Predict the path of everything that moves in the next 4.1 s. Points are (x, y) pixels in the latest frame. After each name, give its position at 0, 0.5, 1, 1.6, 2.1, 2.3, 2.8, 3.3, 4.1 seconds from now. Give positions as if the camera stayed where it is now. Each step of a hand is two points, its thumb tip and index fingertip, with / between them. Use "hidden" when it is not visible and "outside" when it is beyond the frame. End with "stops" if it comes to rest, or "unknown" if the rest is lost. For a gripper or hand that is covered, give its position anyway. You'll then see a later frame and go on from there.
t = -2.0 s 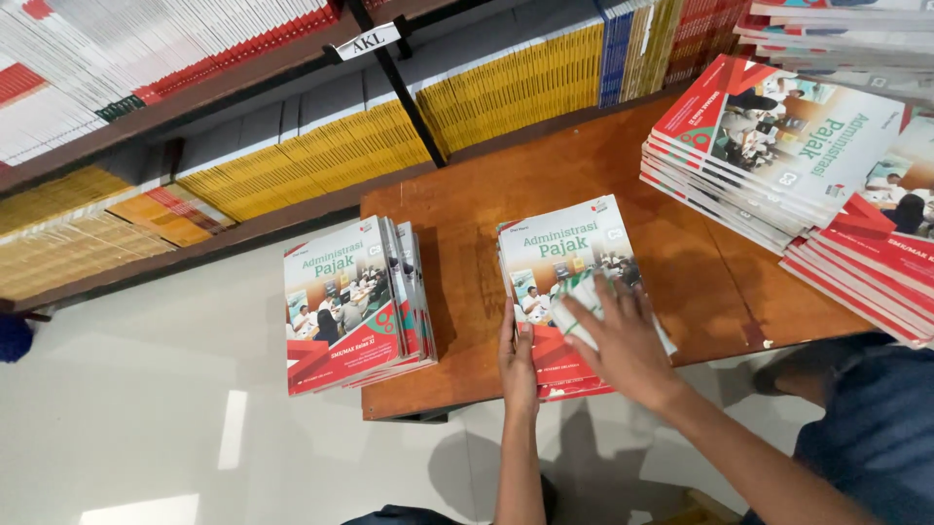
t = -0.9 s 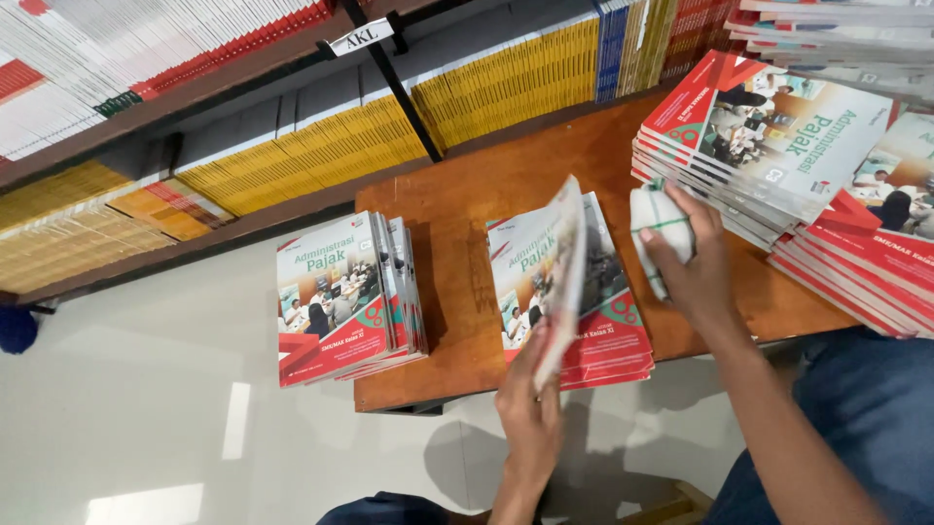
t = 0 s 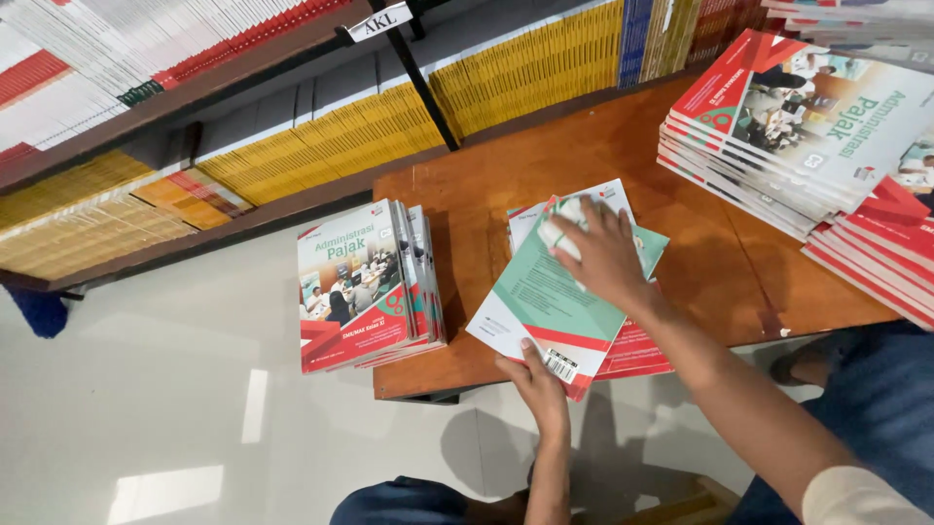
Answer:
white cloth with green stripes: (569, 226) (496, 302) (599, 288) (541, 218) (625, 254) (584, 310) (581, 224) (521, 276) (554, 295)
left hand: (523, 345)/(523, 348) (478, 357)/(500, 341) (548, 339)/(511, 330) (546, 342)/(512, 333) (537, 345)/(508, 335) (528, 350)/(512, 335) (614, 394)/(570, 343) (581, 379)/(570, 348) (543, 347)/(538, 350)
right hand: (554, 249)/(552, 216) (488, 335)/(472, 305) (584, 312)/(580, 277) (533, 236)/(532, 205) (606, 279)/(605, 244) (563, 346)/(561, 308) (566, 246)/(566, 214) (514, 308)/(503, 275) (538, 326)/(538, 286)

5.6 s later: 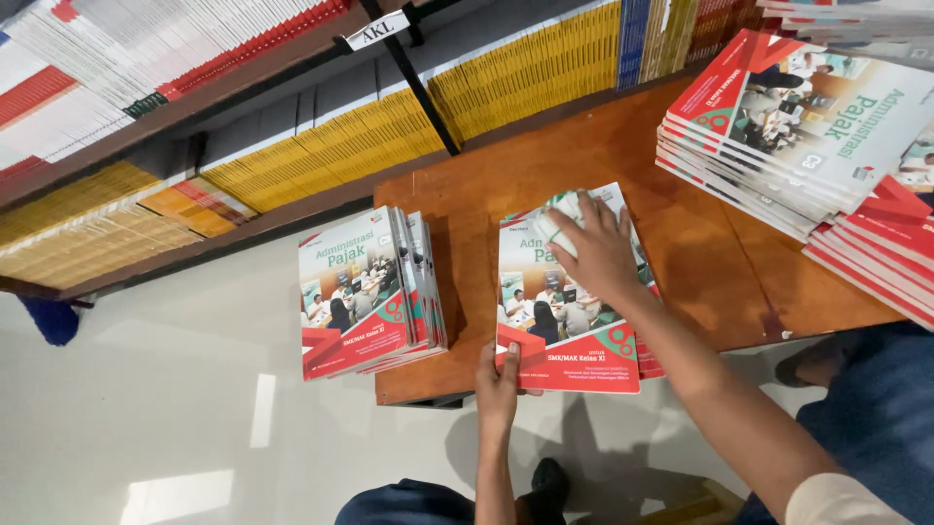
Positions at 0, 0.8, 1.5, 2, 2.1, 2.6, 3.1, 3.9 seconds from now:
white cloth with green stripes: (563, 222) (578, 263) (579, 263) (573, 268) (575, 251) (516, 256) (591, 294) (528, 220)
Administrasi Pajak textbook: (566, 303) (348, 291) (346, 286) (355, 281) stops
left hand: (513, 345)/(516, 343) (292, 354)/(312, 346) (309, 327)/(301, 331) (312, 320)/(306, 323) (310, 321)/(306, 325) (315, 321)/(304, 318) (532, 333)/(506, 300) (550, 327)/(516, 301)
right hand: (550, 245)/(550, 212) (566, 283)/(566, 249) (567, 285)/(562, 248) (562, 291)/(557, 257) (566, 272)/(560, 239) (510, 281)/(499, 248) (579, 319)/(576, 281) (515, 245)/(505, 214)

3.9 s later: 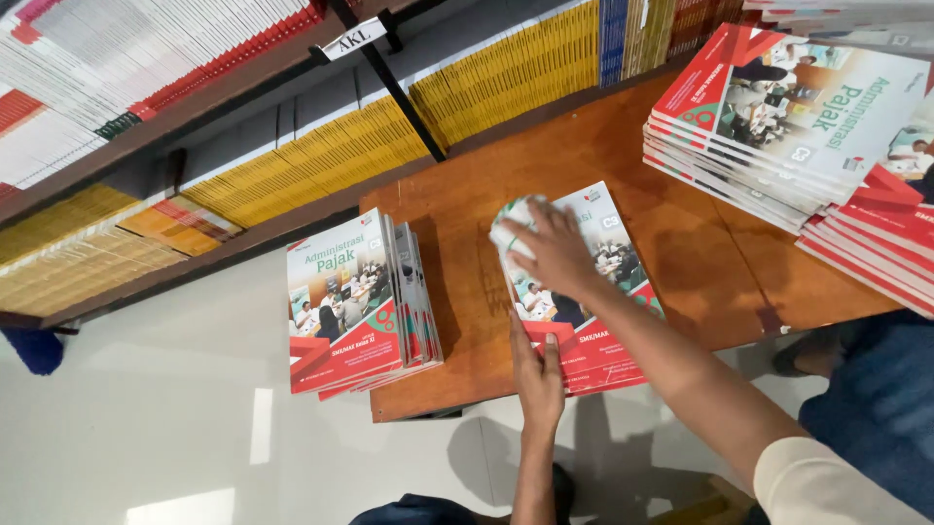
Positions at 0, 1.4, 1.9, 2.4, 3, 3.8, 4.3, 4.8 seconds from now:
white cloth with green stripes: (520, 227) (527, 213) (540, 335) (597, 232) (699, 208) (563, 270) (494, 297) (597, 293)
Administrasi Pajak textbook: (578, 283) (578, 283) (578, 283) (578, 283) (574, 284) (563, 313) stops
left hand: (548, 337)/(512, 311) (529, 341)/(512, 313) (477, 343)/(485, 312) (648, 385)/(597, 308) (549, 368)/(553, 340) (519, 364)/(521, 370) (485, 383)/(517, 350) (528, 360)/(498, 351)
right hand: (508, 253)/(496, 222) (514, 238)/(506, 205) (541, 371)/(519, 335) (579, 258)/(576, 221) (688, 208)/(703, 162) (558, 293)/(549, 258) (490, 326)/(475, 292) (589, 320)/(583, 282)

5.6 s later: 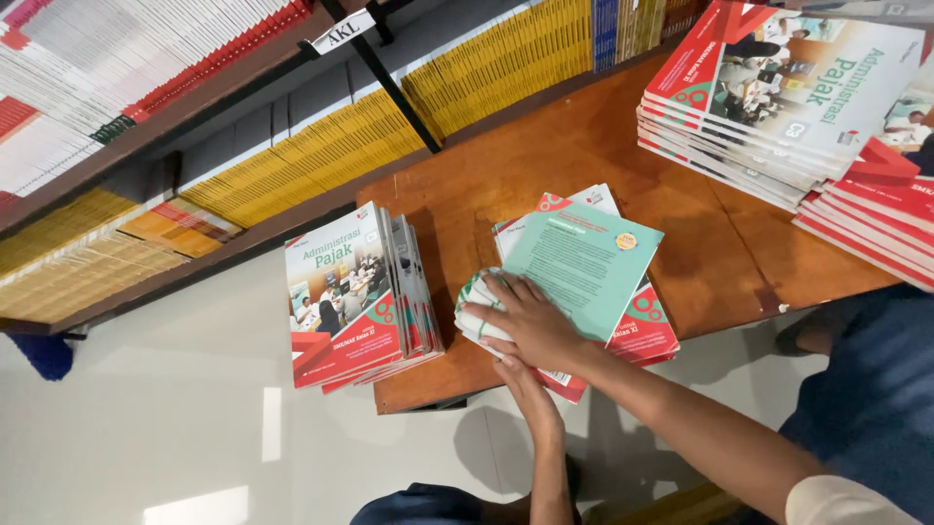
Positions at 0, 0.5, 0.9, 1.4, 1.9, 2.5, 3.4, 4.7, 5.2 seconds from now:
white cloth with green stripes: (485, 308) (593, 226) (537, 338) (552, 217) (563, 324) (645, 185) (497, 270) (589, 264) (587, 264)
Administrasi Pajak textbook: (563, 295) (558, 297) (564, 297) (563, 292) (563, 297) (537, 287) (556, 301) (413, 307) (319, 303)
left hand: (505, 357)/(497, 336) (519, 354)/(508, 339) (492, 374)/(505, 331) (568, 401)/(478, 354) (564, 388)/(563, 370) (480, 361)/(477, 345) (510, 342)/(511, 361) (358, 374)/(365, 362) (274, 355)/(279, 366)
right hand: (484, 336)/(467, 307) (581, 253)/(580, 218) (522, 376)/(513, 340) (541, 244)/(533, 210) (557, 354)/(548, 319) (637, 194)/(651, 151) (490, 297)/(477, 265) (571, 291)/(574, 251) (570, 291)/(571, 251)

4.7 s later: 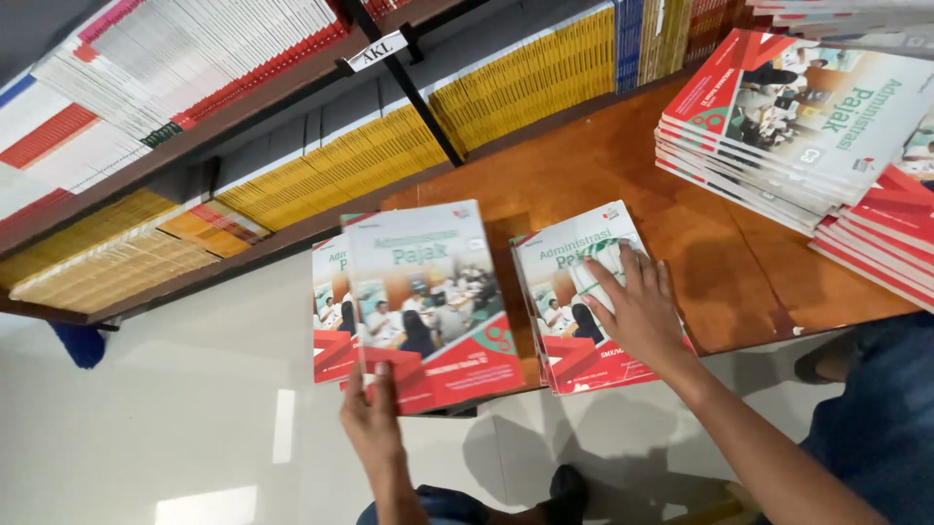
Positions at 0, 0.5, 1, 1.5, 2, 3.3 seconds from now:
white cloth with green stripes: (603, 274) (601, 274) (602, 274) (601, 226) (527, 274) (574, 254)
Administrasi Pajak textbook: (433, 306) (345, 301) (358, 294) stops
left hand: (380, 365)/(386, 356) (301, 347)/(304, 358) (317, 339)/(312, 333) (494, 371)/(485, 341) (572, 400)/(531, 347) (572, 389)/(565, 353)
right hand: (585, 299)/(589, 261) (584, 299)/(586, 262) (587, 298)/(585, 259) (580, 248)/(585, 215) (519, 298)/(514, 268) (560, 275)/(561, 241)

